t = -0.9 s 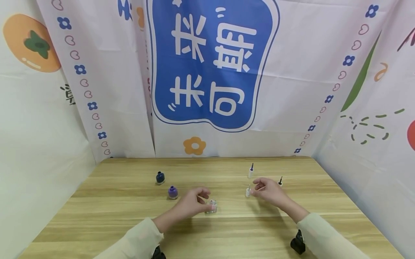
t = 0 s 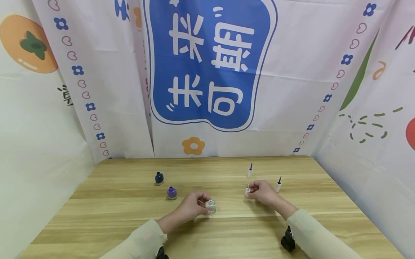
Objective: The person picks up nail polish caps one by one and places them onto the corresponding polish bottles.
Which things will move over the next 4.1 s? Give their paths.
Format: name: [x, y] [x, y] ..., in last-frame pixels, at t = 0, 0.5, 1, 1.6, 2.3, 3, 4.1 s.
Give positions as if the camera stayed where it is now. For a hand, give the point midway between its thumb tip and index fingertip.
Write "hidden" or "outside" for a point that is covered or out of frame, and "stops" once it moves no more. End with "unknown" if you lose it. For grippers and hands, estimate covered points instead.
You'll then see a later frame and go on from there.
clear glass nail polish bottle: [211, 206] [211, 206] [210, 206] [211, 203] [212, 196] [212, 196] [214, 201]
white nail polish cap with pale brush: [248, 192] [248, 192] [247, 191] [250, 186] [249, 181] [242, 182] [232, 189]
left hand: [205, 207] [205, 207] [205, 207] [205, 202] [207, 196] [207, 196] [210, 199]
right hand: [241, 193] [241, 192] [241, 193] [243, 187] [241, 182] [234, 184] [223, 192]

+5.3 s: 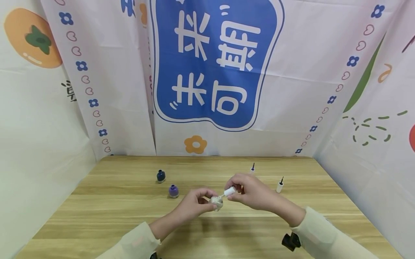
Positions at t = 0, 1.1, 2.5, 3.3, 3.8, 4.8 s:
white nail polish cap with pale brush: [230, 191] [224, 196] stops

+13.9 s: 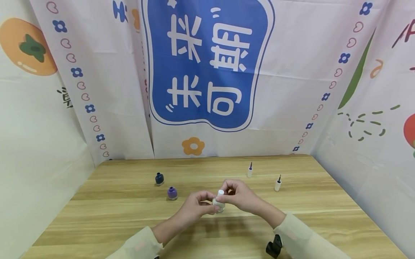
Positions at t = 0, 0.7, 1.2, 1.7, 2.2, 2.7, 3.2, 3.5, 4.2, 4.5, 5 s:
clear glass nail polish bottle: [219, 206] [219, 205] [219, 205] [218, 205] [218, 205] [217, 203] [219, 202] [219, 199] [222, 191] [223, 187] [223, 183]
white nail polish cap with pale brush: [220, 194] [220, 193] [220, 193] [219, 194] [219, 194] [219, 193] [220, 191] [221, 190] [224, 181] [224, 178] [223, 175]
left hand: [214, 203] [213, 203] [213, 203] [213, 204] [213, 203] [212, 202] [213, 200] [214, 198] [216, 188] [216, 184] [216, 182]
right hand: [213, 198] [213, 195] [212, 196] [213, 198] [212, 196] [213, 196] [213, 194] [215, 193] [218, 184] [218, 181] [218, 178]

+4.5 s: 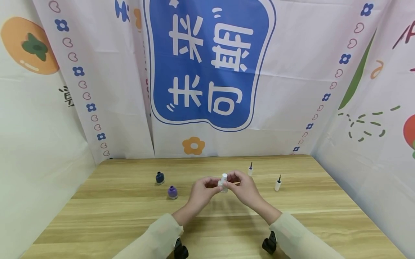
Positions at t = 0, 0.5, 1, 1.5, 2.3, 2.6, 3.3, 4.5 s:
left hand: [217, 183] [217, 181] [217, 179] [215, 180] [215, 181] [215, 181] [215, 181] [210, 173]
right hand: [218, 181] [219, 177] [220, 176] [219, 177] [218, 177] [218, 177] [218, 178] [228, 170]

